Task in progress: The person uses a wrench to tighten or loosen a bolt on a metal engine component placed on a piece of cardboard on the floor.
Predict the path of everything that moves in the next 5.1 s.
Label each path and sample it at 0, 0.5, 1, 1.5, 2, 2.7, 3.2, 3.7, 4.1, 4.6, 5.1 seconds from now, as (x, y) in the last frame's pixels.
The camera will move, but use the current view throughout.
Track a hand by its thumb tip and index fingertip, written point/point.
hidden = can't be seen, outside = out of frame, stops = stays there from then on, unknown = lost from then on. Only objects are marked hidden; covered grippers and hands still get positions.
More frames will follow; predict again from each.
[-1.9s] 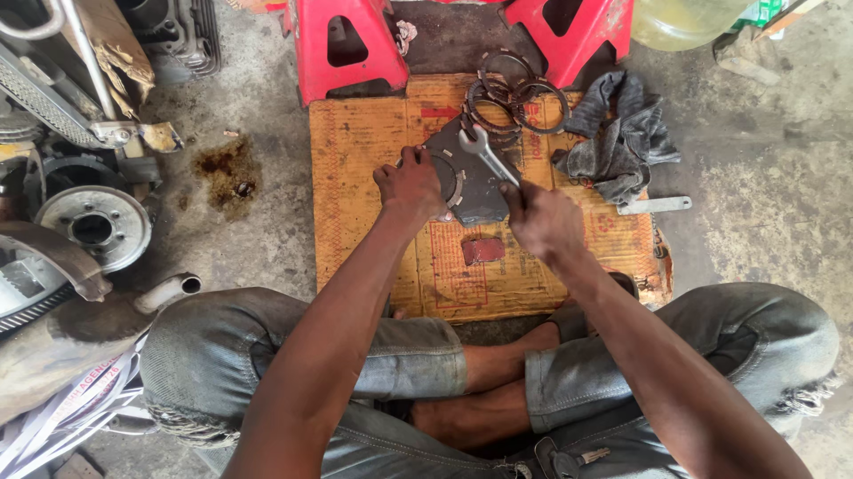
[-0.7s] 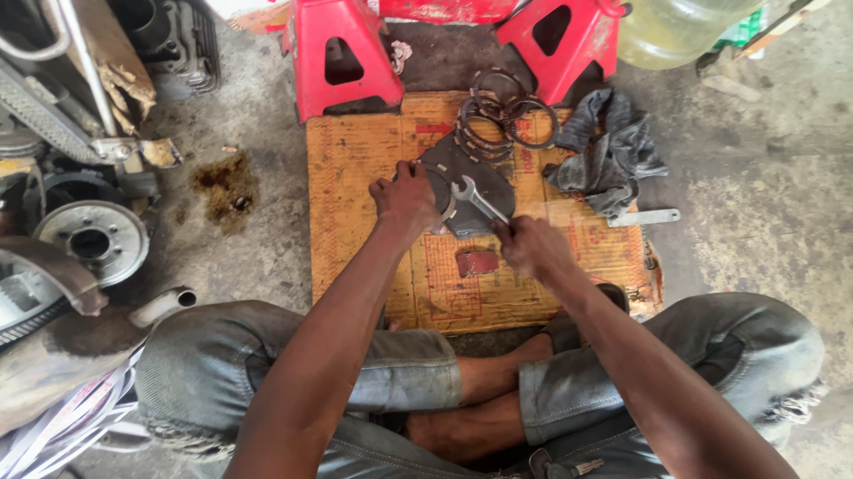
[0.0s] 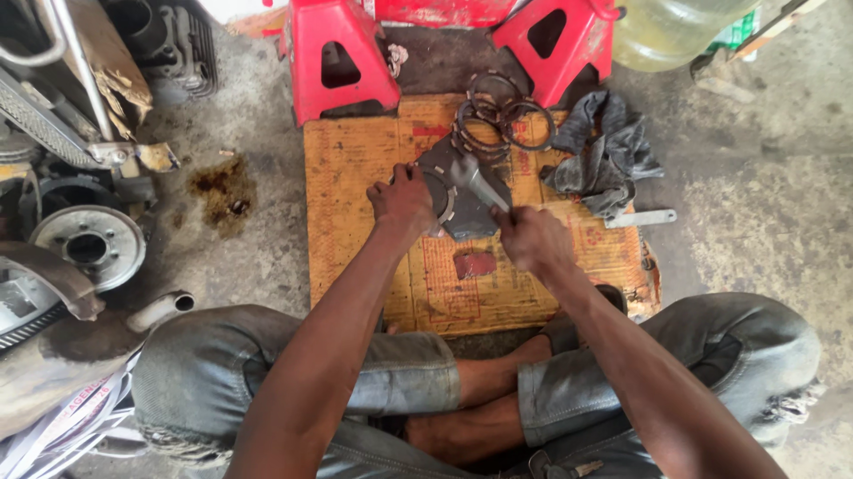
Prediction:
silver open-end wrench: (486, 193) (482, 207) (481, 209) (509, 180) (496, 189) (500, 176) (474, 213) (504, 172) (509, 174) (479, 205) (504, 178)
right hand: (495, 210)/(513, 239) (488, 220)/(506, 244) (486, 221)/(505, 241) (508, 211)/(511, 218) (505, 212)/(513, 229) (510, 211)/(501, 223) (487, 234)/(487, 250) (511, 209)/(504, 231) (514, 206)/(503, 230) (488, 225)/(497, 245) (507, 208)/(504, 228)

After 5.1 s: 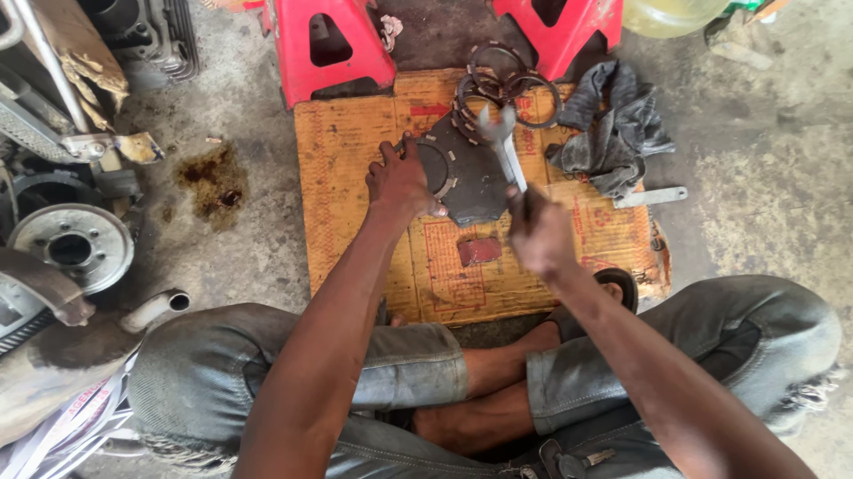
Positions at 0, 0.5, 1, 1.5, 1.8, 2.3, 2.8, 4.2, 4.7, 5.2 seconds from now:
silver open-end wrench: (509, 161) (491, 189) (512, 155) (486, 196) (476, 202) (498, 167) (490, 176) (488, 193) (507, 168) (495, 194)
right hand: (513, 193)/(509, 214) (500, 207)/(511, 228) (519, 189)/(512, 210) (497, 218)/(502, 231) (485, 216)/(500, 237) (505, 197)/(507, 221) (497, 199)/(509, 223) (498, 211)/(513, 243) (516, 193)/(528, 224) (503, 210)/(518, 235)

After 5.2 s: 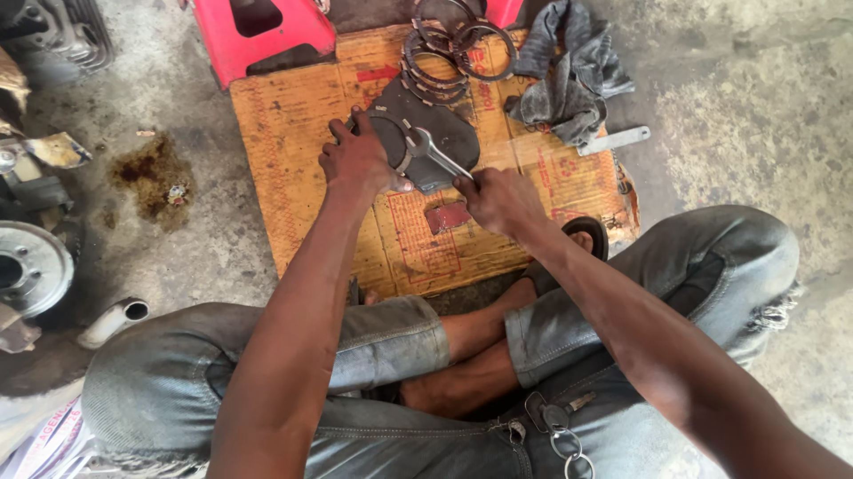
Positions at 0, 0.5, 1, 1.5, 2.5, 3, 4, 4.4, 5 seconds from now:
silver open-end wrench: (446, 162) (450, 134) (441, 156) (437, 163) (441, 144) (429, 167) (437, 171) (439, 156) (435, 170)
right hand: (456, 178)/(475, 202) (463, 161)/(480, 190) (454, 174)/(478, 193) (447, 176)/(470, 204) (456, 166)/(477, 194) (440, 181)/(463, 198) (451, 188)/(465, 204) (458, 178)/(471, 204) (446, 183)/(461, 200)

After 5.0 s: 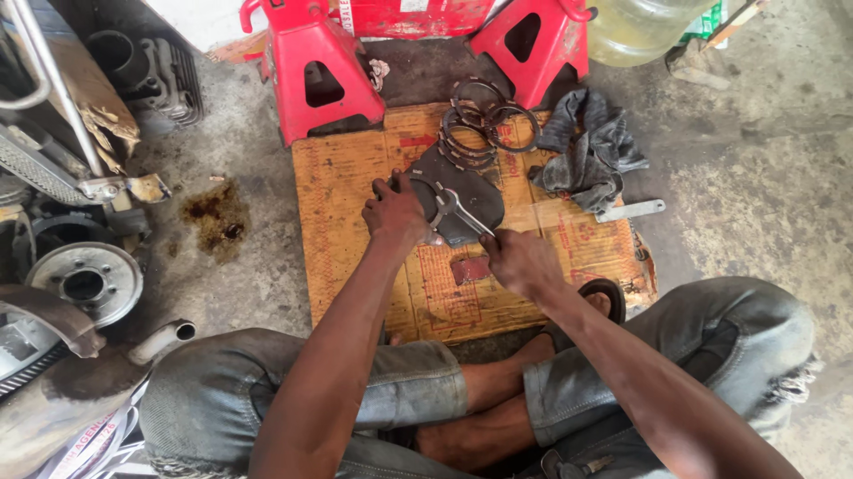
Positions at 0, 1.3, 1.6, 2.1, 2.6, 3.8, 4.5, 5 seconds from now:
silver open-end wrench: (472, 222) (474, 214) (489, 206) (493, 198) (488, 208) (481, 194) (467, 239) (505, 174)
toothed clutch plate ring: (414, 204) (415, 201) (415, 197) (408, 191) (391, 164) (391, 168) (402, 174) (412, 194)
left hand: (439, 244)/(391, 168) (434, 244)/(391, 166) (435, 239)/(392, 158) (419, 239)/(392, 160) (415, 205)/(350, 130) (418, 207)/(360, 143) (425, 211)/(365, 143) (431, 235)/(388, 160)
right hand: (482, 235)/(493, 252) (489, 232)/(501, 247) (498, 230)/(507, 239) (500, 226)/(510, 239) (500, 232)/(503, 242) (494, 212)/(501, 237) (487, 252)/(501, 264) (515, 205)/(512, 221)

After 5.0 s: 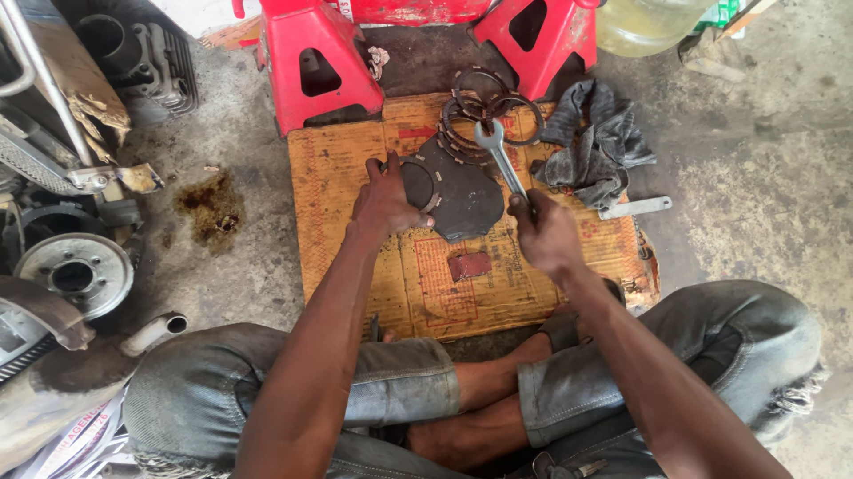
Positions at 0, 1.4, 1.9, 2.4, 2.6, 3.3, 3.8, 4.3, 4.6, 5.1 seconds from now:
silver open-end wrench: (505, 166) (477, 177) (475, 181) (469, 206) (487, 166) (470, 196) (460, 200) (473, 186) (486, 171) (469, 213)
right hand: (515, 198)/(512, 215) (490, 207)/(493, 232) (489, 205)/(502, 233) (478, 215)/(500, 241) (496, 194)/(506, 223) (477, 217)/(493, 242) (475, 220)/(491, 248) (484, 211)/(488, 227) (496, 201)/(503, 221) (482, 226)/(496, 240)

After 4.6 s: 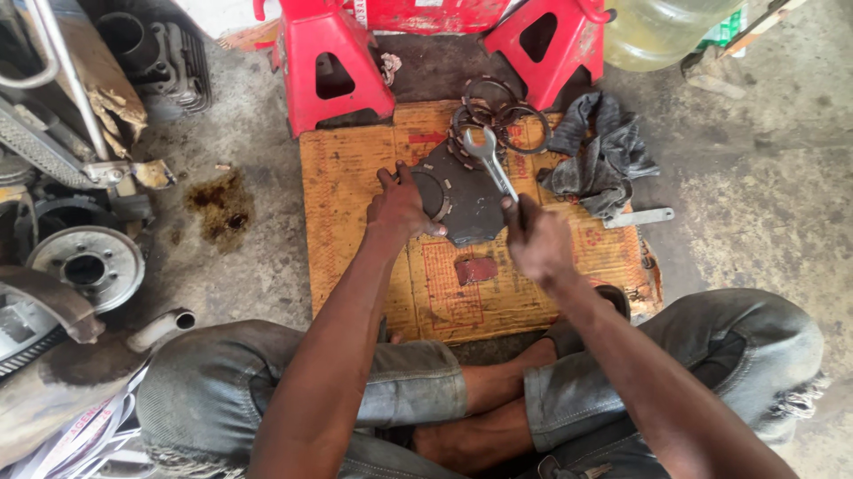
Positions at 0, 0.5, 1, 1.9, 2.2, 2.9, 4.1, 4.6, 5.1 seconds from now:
silver open-end wrench: (497, 173) (479, 214) (490, 178) (479, 212) (478, 216) (478, 211) (478, 211) (485, 180) (472, 211)
right hand: (507, 202)/(513, 223) (492, 227)/(505, 241) (505, 208)/(514, 227) (491, 228)/(502, 252) (483, 228)/(498, 248) (487, 227)/(499, 250) (488, 221)/(501, 239) (495, 203)/(504, 225) (483, 224)/(500, 239)

